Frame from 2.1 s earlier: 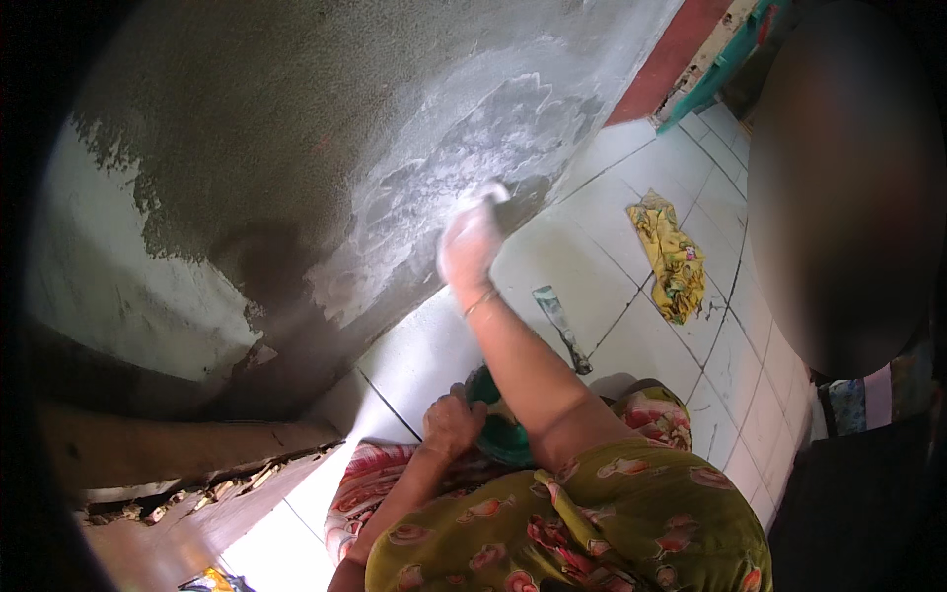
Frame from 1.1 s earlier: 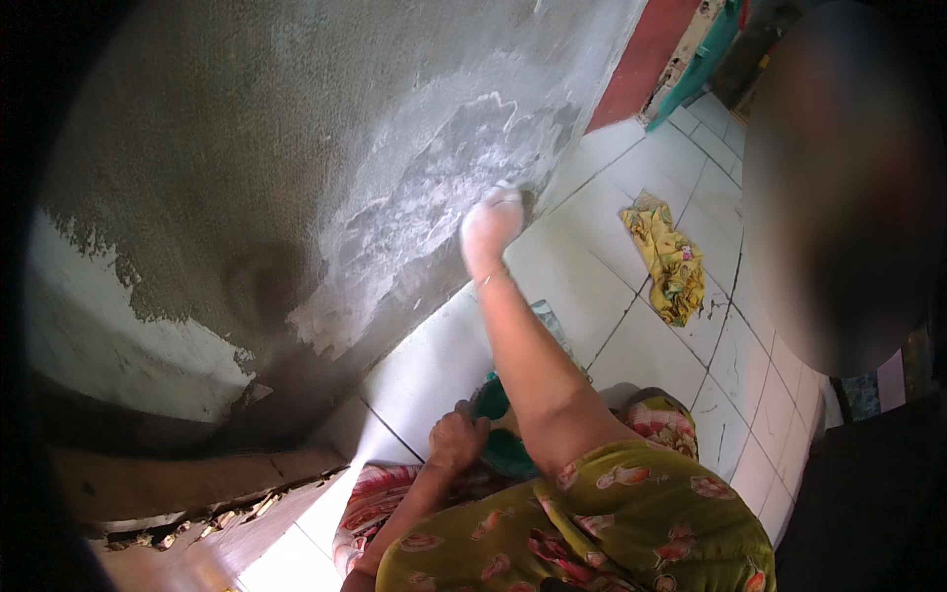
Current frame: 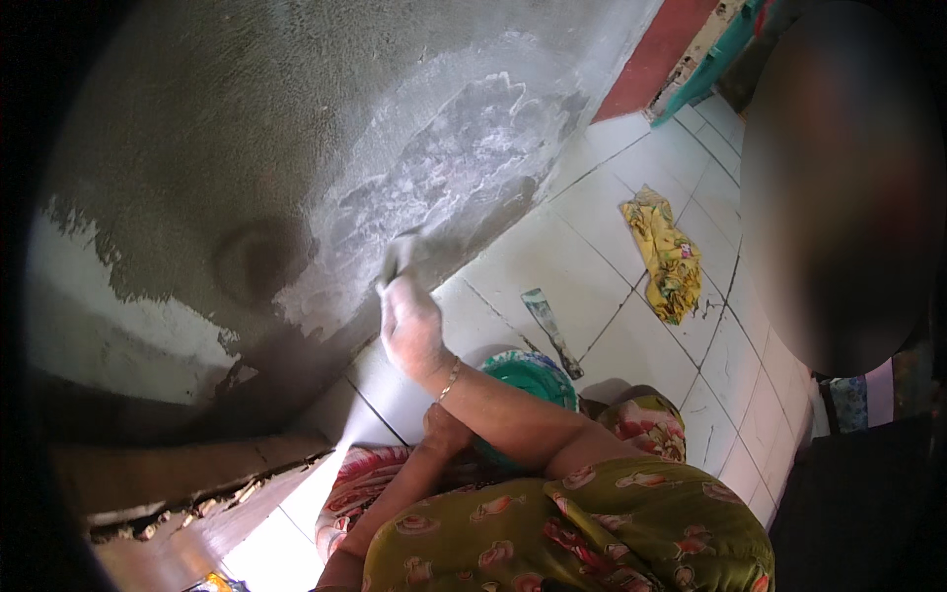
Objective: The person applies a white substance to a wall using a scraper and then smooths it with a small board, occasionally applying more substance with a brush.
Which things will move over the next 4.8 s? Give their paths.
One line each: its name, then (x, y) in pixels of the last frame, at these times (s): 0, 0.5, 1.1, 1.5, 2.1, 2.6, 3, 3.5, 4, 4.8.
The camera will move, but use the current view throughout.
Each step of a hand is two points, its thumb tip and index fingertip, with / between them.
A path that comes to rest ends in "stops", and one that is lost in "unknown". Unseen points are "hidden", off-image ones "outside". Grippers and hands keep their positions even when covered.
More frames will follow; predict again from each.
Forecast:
dusty folded sandpaper piece: (398, 258) (397, 262) (362, 328) (614, 297) (733, 354) (748, 343) (729, 323) (695, 309) (660, 327) (550, 135)
left hand: (483, 410)/(471, 392) (479, 407)/(458, 391) (443, 407)/(412, 382) unknown
right hand: (386, 291)/(390, 293) (379, 282)/(377, 258) (364, 342)/(355, 329) (606, 306)/(603, 306) (738, 348)/(735, 355) (755, 335)/(750, 343) (728, 319)/(724, 324) (698, 306)/(693, 310) (665, 316)/(660, 320) (552, 180)/(562, 170)

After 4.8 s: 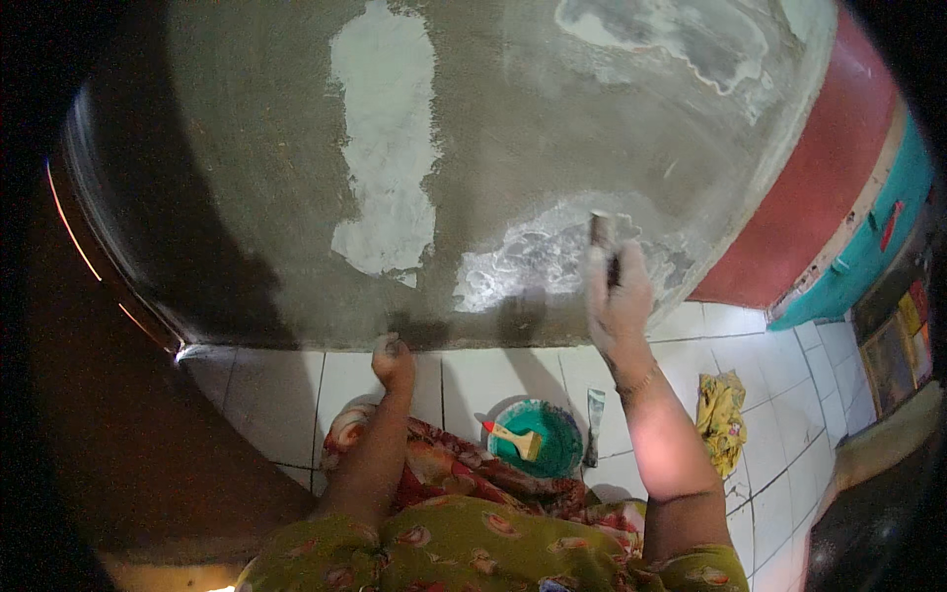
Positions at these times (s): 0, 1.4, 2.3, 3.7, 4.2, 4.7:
dusty folded sandpaper piece: (604, 237) (371, 192) hidden (335, 42) (408, 102) (373, 294)
left hand: (401, 338)/(401, 339) (424, 383)/(418, 379) (433, 383)/(428, 381) stops
right hand: (596, 254)/(607, 258) (386, 206)/(388, 199) (378, 5)/(392, 2) (321, 59)/(322, 45) (414, 131)/(404, 114) (376, 312)/(366, 297)

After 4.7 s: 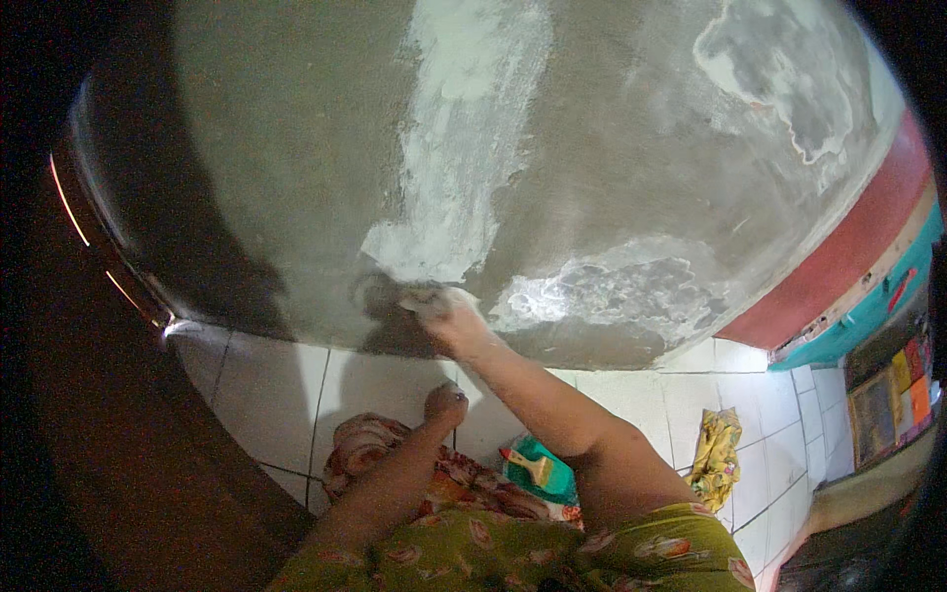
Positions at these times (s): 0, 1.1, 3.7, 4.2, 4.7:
dusty folded sandpaper piece: (420, 299) (576, 60) (638, 419) (626, 422) (627, 410)
right hand: (422, 320)/(412, 302) (540, 90)/(555, 90) (626, 428)/(623, 440) (612, 428)/(612, 444) (612, 417)/(611, 432)

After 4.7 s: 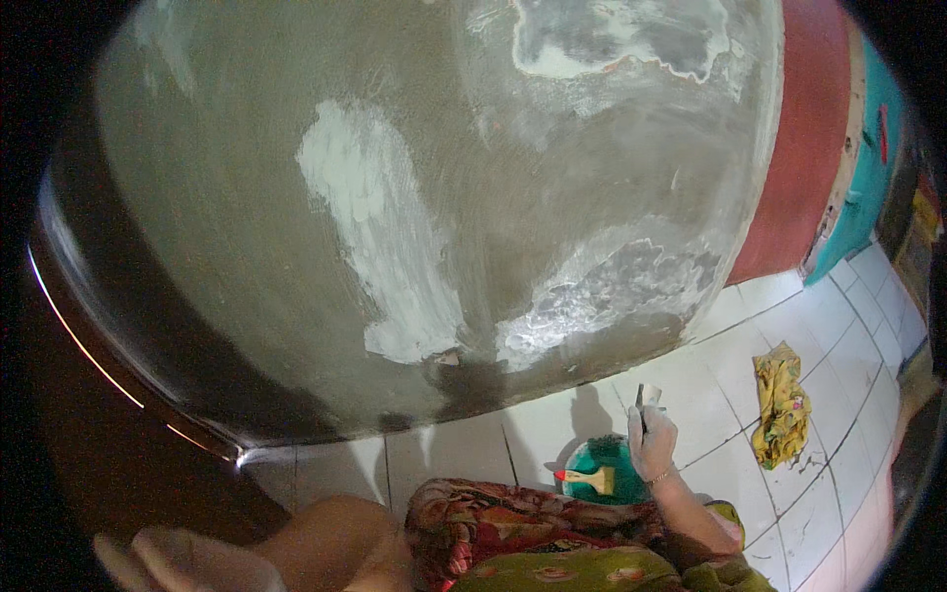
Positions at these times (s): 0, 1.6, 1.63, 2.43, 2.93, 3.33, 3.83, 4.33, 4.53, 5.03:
dusty folded sandpaper piece: (647, 398) (314, 220) (316, 216) (421, 290) (331, 135) (407, 250) (371, 167) (314, 85) (379, 177) hidden
right hand: (634, 410)/(639, 423) (770, 485)/(772, 489) (774, 493)/(775, 499) (754, 566)/(763, 569) (749, 561)/(774, 562) (745, 562)/(766, 561) stops

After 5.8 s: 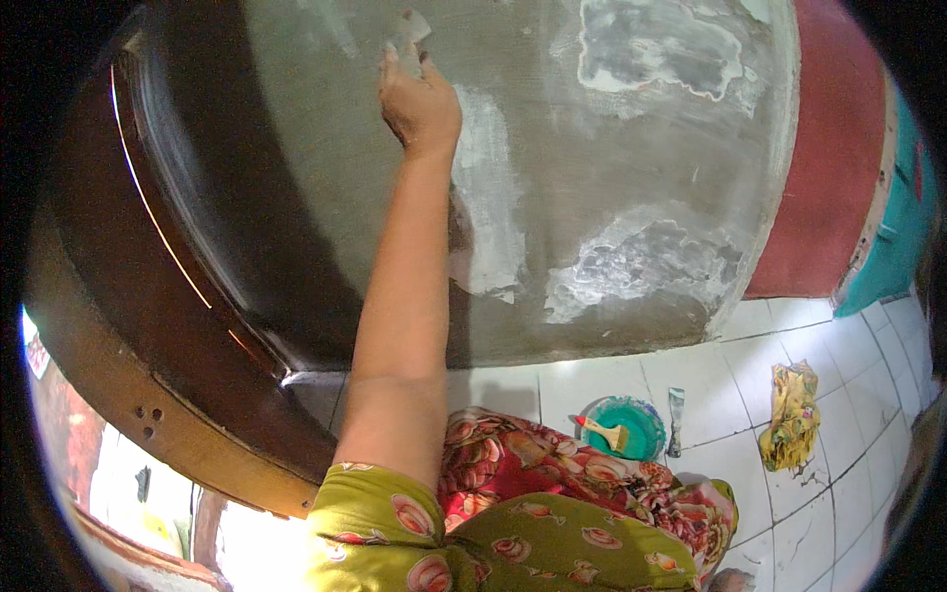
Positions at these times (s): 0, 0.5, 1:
dusty folded sandpaper piece: (410, 36) (445, 98) (485, 184)
left hand: (426, 62)/(403, 39) (461, 119)/(446, 94) (485, 209)/(481, 176)

